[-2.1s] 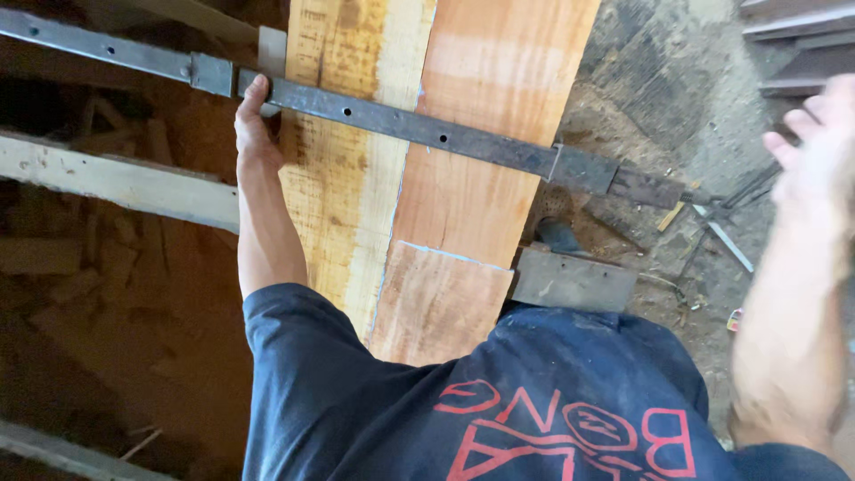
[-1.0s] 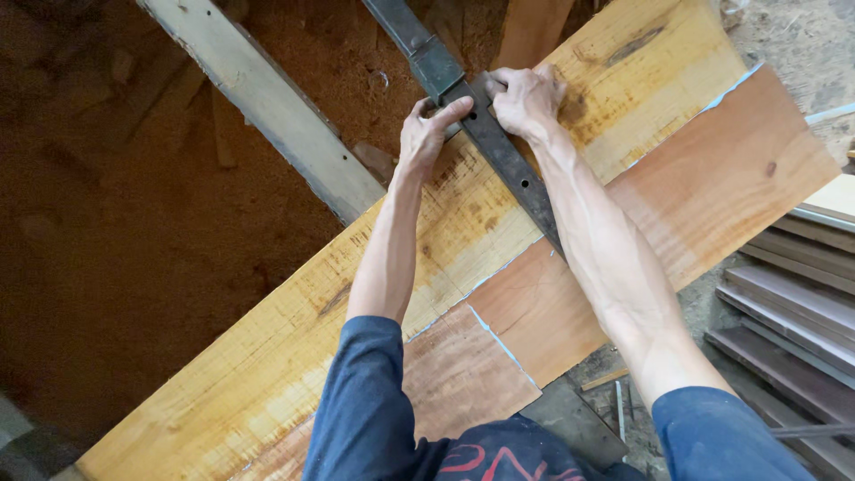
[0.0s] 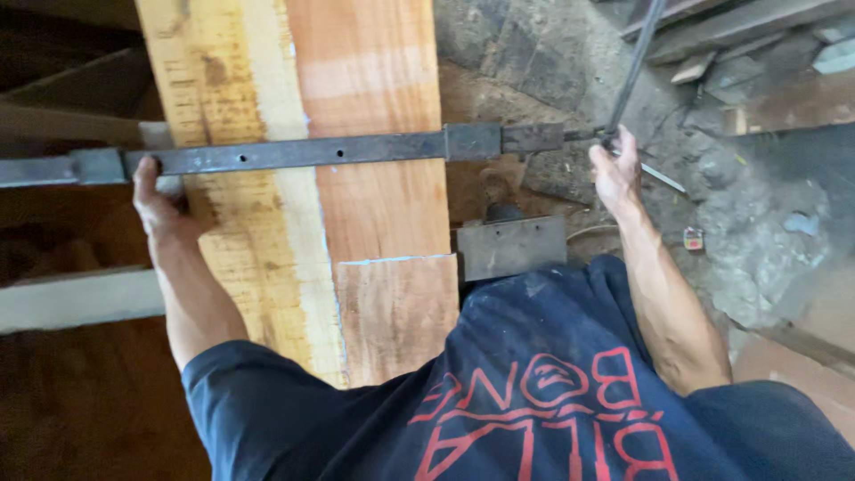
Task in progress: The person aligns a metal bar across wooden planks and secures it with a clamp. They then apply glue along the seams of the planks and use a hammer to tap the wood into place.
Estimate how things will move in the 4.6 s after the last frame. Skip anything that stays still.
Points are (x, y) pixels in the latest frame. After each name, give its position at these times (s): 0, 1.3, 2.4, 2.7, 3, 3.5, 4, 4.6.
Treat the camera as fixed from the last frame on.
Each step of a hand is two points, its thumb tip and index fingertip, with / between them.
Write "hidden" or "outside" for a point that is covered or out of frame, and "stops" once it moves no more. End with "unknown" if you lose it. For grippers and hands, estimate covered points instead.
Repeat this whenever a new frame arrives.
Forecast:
dark steel bar clamp: (314, 152) (310, 153) (355, 163) (321, 166) (313, 170) (310, 161) (306, 140) (294, 140)
metal clamp crank rod: (637, 60) hidden (663, 170) (642, 185) (671, 130) (644, 93) (597, 102) (565, 114)
small grey spacer block: (159, 150) (153, 142) (205, 145) (153, 154) (158, 156) (123, 169) stops
left hand: (142, 163)/(172, 152) (138, 152)/(161, 147) (186, 156)/(210, 146) (139, 167)/(160, 157) (148, 168)/(169, 163) (183, 158)/(126, 179) (495, 147)/(496, 133) (496, 144)/(494, 128)

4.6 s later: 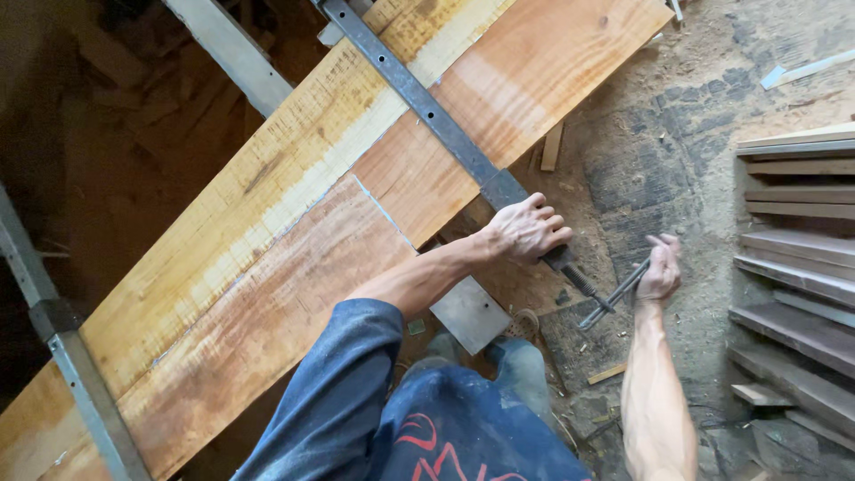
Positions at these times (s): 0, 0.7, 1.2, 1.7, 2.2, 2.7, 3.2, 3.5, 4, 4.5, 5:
dark steel bar clamp: (434, 118) (441, 121) (433, 125) (426, 116) (430, 127) (437, 123) (440, 123) (445, 125) (453, 121) (442, 131) (441, 131)
metal clamp crank rod: (620, 291) (574, 343) (578, 371) (655, 293) (614, 308) (619, 309) (601, 324) (588, 344) (584, 364) (578, 352) (608, 361)
right hand: (660, 251)/(646, 242) (541, 367)/(512, 372) (530, 411)/(529, 434) (734, 247)/(740, 258) (638, 243)/(643, 260) (630, 256)/(634, 263) (553, 311)/(548, 323) (523, 361)/(521, 371) (507, 399)/(551, 384) (521, 391)/(525, 398) (611, 381)/(601, 386)

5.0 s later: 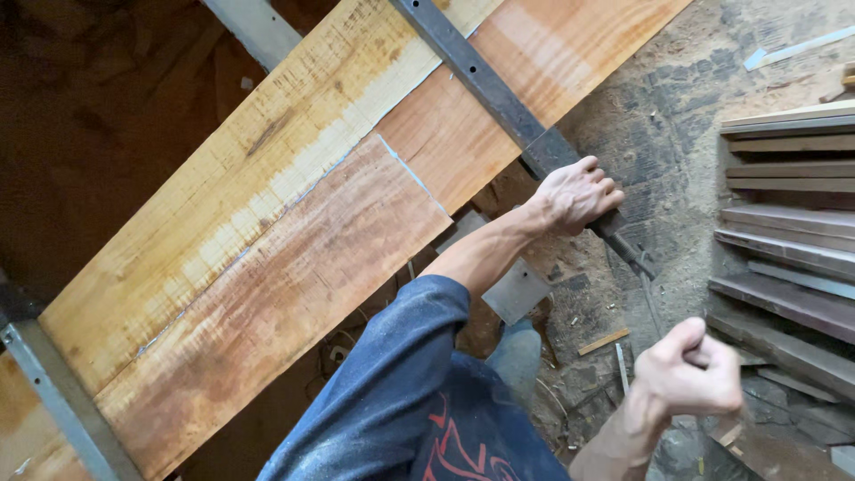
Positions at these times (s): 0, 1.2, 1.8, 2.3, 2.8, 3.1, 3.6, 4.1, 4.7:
dark steel bar clamp: (474, 71) (480, 69) (452, 118) stops
metal clamp crank rod: (656, 314) (718, 248) (689, 249) (562, 290) (562, 290) (562, 290) (562, 290) (562, 290) hidden
left hand: (585, 211)/(604, 197) (597, 199)/(613, 183) (555, 256)/(569, 227) (416, 294)/(413, 287) (326, 230)/(320, 222) (325, 225)/(318, 217) (320, 221)/(312, 214) (320, 214)/(311, 208) (318, 221)/(309, 214)
right hand: (694, 331)/(679, 337) outside/(843, 205) (811, 193)/(831, 186) (646, 235)/(650, 226) (407, 236)/(385, 208) (388, 199)/(352, 178) (394, 194)/(366, 190) (409, 190)/(388, 183) (381, 137)/(384, 100)

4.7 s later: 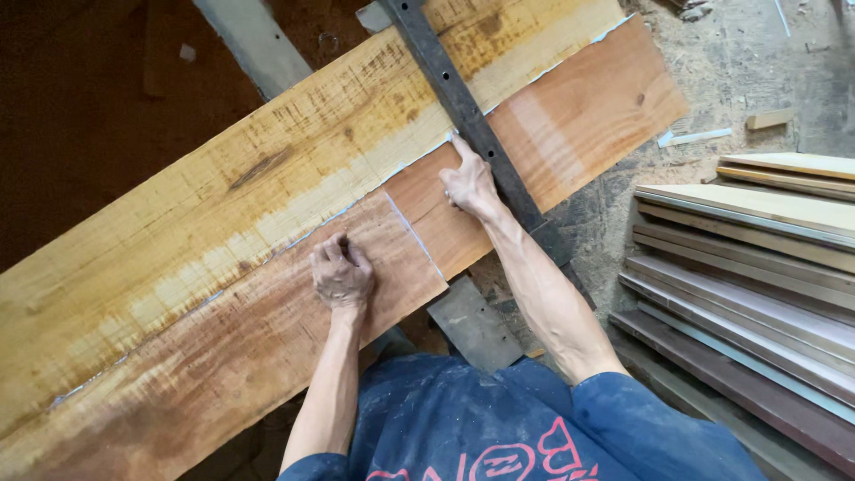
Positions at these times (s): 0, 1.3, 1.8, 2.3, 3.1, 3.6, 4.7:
left hand: (351, 246)/(344, 237) outside outside outside outside outside outside
right hand: (449, 174)/(454, 133) outside/(308, 466) outside outside outside outside outside

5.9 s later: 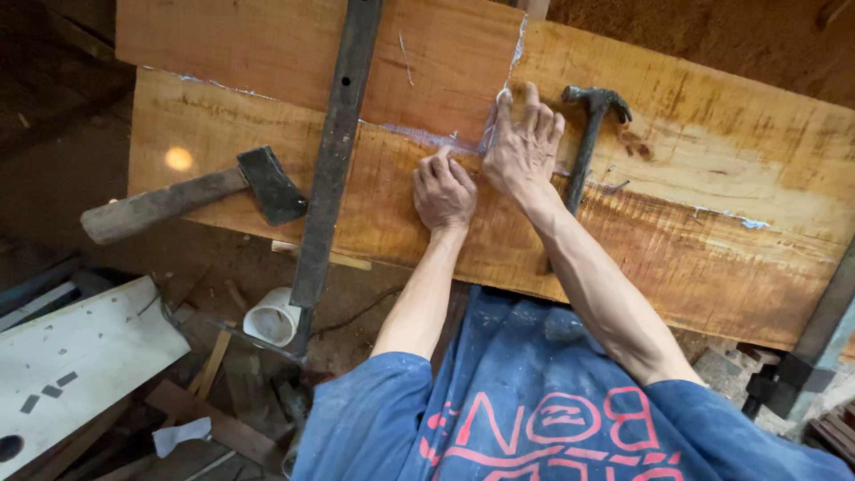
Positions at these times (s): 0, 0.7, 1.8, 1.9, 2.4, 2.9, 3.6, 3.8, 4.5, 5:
claw hammer: (585, 154) (585, 154) (585, 154) (585, 154) (585, 154) (585, 154) (585, 154) (585, 154) (595, 165) (680, 166)
left hand: (450, 159)/(446, 147) (447, 162)/(443, 150) (447, 167)/(445, 155) (446, 167)/(443, 156) (445, 164)/(444, 152) (451, 161)/(447, 148) (443, 156)/(441, 145) (431, 150)/(427, 140) (532, 229)/(508, 202) (574, 238)/(556, 217)
right hand: (494, 132)/(504, 88) (510, 189)/(491, 149) (493, 188)/(484, 148) (501, 174)/(490, 133) (492, 146)/(492, 101) (498, 124)/(518, 66) (482, 176)/(485, 132) (506, 189)/(509, 156) (663, 210)/(705, 191) (680, 203)/(730, 200)

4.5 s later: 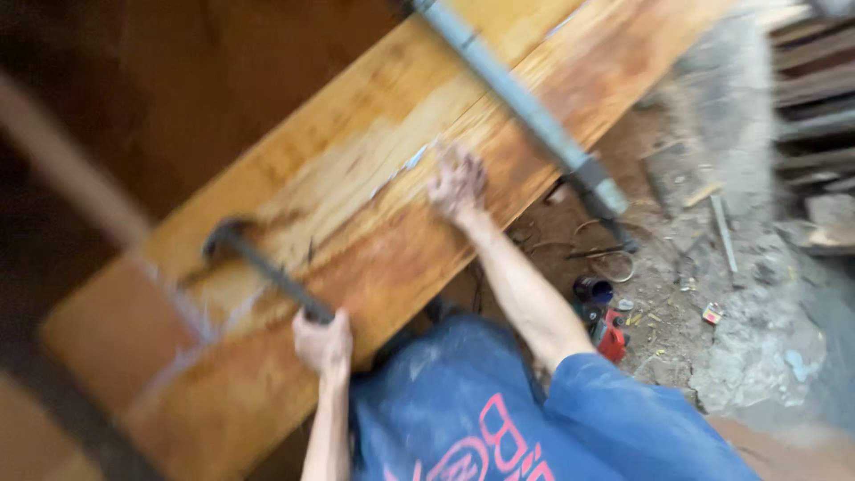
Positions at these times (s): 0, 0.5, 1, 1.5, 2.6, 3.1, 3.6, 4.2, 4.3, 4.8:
claw hammer: (267, 270) (257, 247) (315, 97) (333, 92) (318, 278) (347, 285) (347, 285) (347, 285) (347, 285) hidden
left hand: (338, 313)/(308, 312) (339, 307)/(316, 306) (350, 136)/(336, 136) (357, 225)/(356, 221) (333, 274)/(316, 277) (319, 275)/(297, 271) (351, 260)/(341, 244) (431, 428)/(431, 419) (430, 440)/(429, 431) outside/(460, 469)
right hand: (435, 183)/(439, 143) (434, 170)/(460, 130) (445, 217)/(456, 183) (416, 248)/(432, 211) (401, 278)/(385, 259) (418, 265)/(426, 230) (437, 225)/(483, 212) (473, 461)/(475, 463) outside outside

